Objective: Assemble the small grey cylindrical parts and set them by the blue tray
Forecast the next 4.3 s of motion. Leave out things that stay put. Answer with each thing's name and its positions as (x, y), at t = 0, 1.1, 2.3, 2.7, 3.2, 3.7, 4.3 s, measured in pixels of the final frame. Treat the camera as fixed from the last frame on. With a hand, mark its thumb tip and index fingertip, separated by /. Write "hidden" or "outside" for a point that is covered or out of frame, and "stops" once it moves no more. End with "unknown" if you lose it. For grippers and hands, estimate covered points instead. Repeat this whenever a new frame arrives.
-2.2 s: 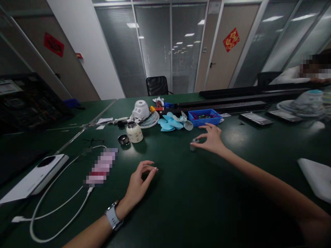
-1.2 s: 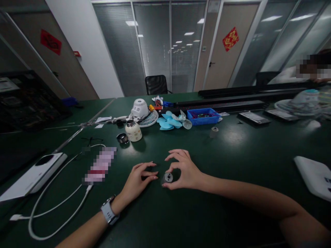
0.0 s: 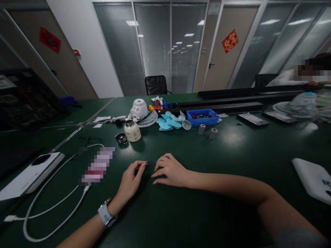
small grey cylinder: (213, 134) (213, 134) (172, 170) (173, 172) (171, 170) (199, 139) (212, 132)
tiny dark ring insert: hidden hidden (172, 169) (173, 169) (160, 175) (159, 175) (157, 176)
left hand: (146, 164)/(148, 164) (147, 166)/(149, 165) (164, 177)/(161, 162) (170, 171)/(169, 165) (158, 176)/(158, 169) (158, 178)/(158, 165) (150, 163)/(152, 168)
right hand: (155, 185)/(152, 176) (203, 123)/(203, 124) (171, 180)/(171, 170) (169, 183)/(170, 173) (168, 183)/(171, 172) (196, 143)/(200, 141) (194, 147)/(195, 139)

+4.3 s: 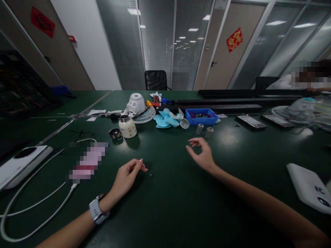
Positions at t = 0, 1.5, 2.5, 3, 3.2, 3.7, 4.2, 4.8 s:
small grey cylinder: (200, 129) (200, 129) (196, 142) (166, 177) (165, 175) (178, 166) (195, 128) (195, 129)
tiny dark ring insert: (151, 175) (210, 126) hidden hidden hidden hidden hidden hidden
left hand: (144, 162)/(145, 167) (144, 163)/(143, 176) (147, 164)/(147, 173) (164, 176)/(163, 165) (160, 173)/(157, 164) (151, 177)/(150, 159) (150, 178)/(149, 157) (142, 164)/(137, 153)
right hand: (190, 147)/(192, 138) (212, 126)/(210, 126) (193, 145)/(196, 141) (163, 185)/(168, 174) (163, 185)/(168, 174) (177, 170)/(182, 163) (192, 129)/(197, 125) (150, 179)/(149, 173)

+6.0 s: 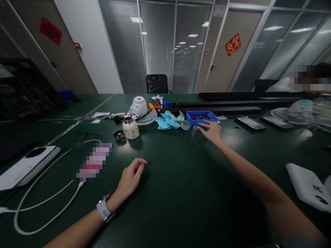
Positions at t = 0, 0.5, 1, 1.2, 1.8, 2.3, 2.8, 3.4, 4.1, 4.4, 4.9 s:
small grey cylinder: (195, 131) (195, 131) (195, 131) (195, 131) (195, 131) (195, 131) (195, 131) (195, 131) (195, 131) (196, 131) (171, 168)
small grey cylinder: hidden (206, 138) (164, 175) (163, 176) (199, 146) (210, 131) stops
tiny dark ring insert: hidden hidden (164, 171) (164, 171) (157, 174) (152, 176) (150, 176) (210, 127) hidden hidden hidden
left hand: (144, 164)/(146, 164) (147, 165)/(148, 164) (160, 176)/(158, 162) (159, 173)/(156, 163) (153, 176)/(153, 161) (149, 169)/(150, 160) (145, 165)/(147, 164) (146, 166)/(148, 166) (147, 167)/(149, 167) (148, 167)/(149, 167) (159, 174)/(162, 164)
right hand: (199, 127)/(201, 124) (203, 142)/(204, 137) (162, 185)/(165, 175) (160, 187)/(164, 175) (196, 151)/(200, 148) (206, 135)/(215, 127) (153, 177)/(151, 173) (211, 126)/(213, 127) (201, 130)/(207, 125) (193, 132)/(198, 131) (171, 176)/(170, 167)

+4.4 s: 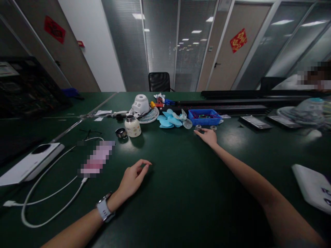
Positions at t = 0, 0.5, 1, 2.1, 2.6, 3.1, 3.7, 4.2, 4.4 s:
small grey cylinder: (198, 130) (172, 167) (171, 173) (198, 128) stops
small grey cylinder: (213, 129) (213, 129) (213, 129) (213, 129) (213, 129) (212, 131) (210, 132) (166, 170) (164, 173)
tiny dark ring insert: hidden (172, 165) (161, 166) (154, 174) (165, 149) (198, 124) hidden hidden hidden
left hand: (149, 166)/(151, 165) (160, 173)/(163, 163) (158, 169)/(157, 156) (148, 163)/(150, 158) (147, 161)/(147, 159) (147, 162)/(148, 160) (149, 164)/(149, 161) (162, 176)/(161, 164) (162, 171)/(157, 162)
right hand: (195, 131)/(200, 130) (172, 174)/(171, 166) (169, 181)/(171, 171) (179, 150)/(181, 140) (169, 150)/(167, 148) (200, 124)/(200, 124) (205, 136)/(209, 135) (163, 180)/(167, 175) (160, 182)/(165, 178)

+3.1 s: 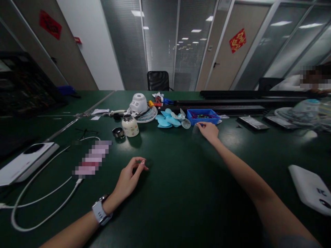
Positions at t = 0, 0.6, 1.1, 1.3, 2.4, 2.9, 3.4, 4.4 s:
small grey cylinder: (210, 132) (209, 133) (163, 171) (161, 174) (209, 130) (207, 127) stops
tiny dark ring insert: hidden hidden (164, 168) (162, 169) (153, 177) (153, 177) (170, 148) hidden
left hand: (144, 163)/(145, 161) (146, 165)/(146, 161) (160, 177)/(159, 165) (159, 172)/(155, 163) (148, 168)/(148, 167) (145, 165)/(147, 165) (138, 168)/(140, 176) (141, 169)/(141, 177)
right hand: (198, 124)/(199, 124) (203, 136)/(207, 135) (161, 181)/(164, 176) (157, 183)/(163, 179) (205, 132)/(207, 133) (198, 138)/(199, 129) (175, 150)/(173, 147) (207, 124)/(210, 121)

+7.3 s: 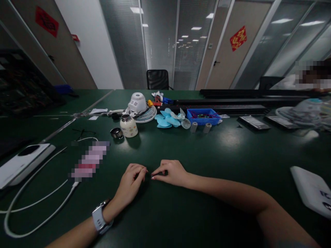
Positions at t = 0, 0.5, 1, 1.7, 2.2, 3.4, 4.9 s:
small grey cylinder: (207, 128) (207, 128) (207, 128) (207, 128) (175, 162) (200, 139) (205, 128)
tiny dark ring insert: (152, 177) (187, 124) (195, 123) hidden hidden hidden hidden
tiny dark ring insert: hidden hidden hidden hidden (175, 160) (156, 178) (208, 122)
left hand: (146, 169)/(143, 182) (147, 169)/(144, 181) (148, 170)/(145, 182) (149, 171)/(146, 183) (154, 174)/(158, 166) (155, 181)/(157, 163) (148, 167)/(148, 165)
right hand: (153, 180)/(151, 172) (185, 128)/(184, 127) (196, 122)/(196, 121) (205, 127)/(209, 126) (173, 169)/(171, 159) (195, 140)/(201, 140) (209, 122)/(210, 121)

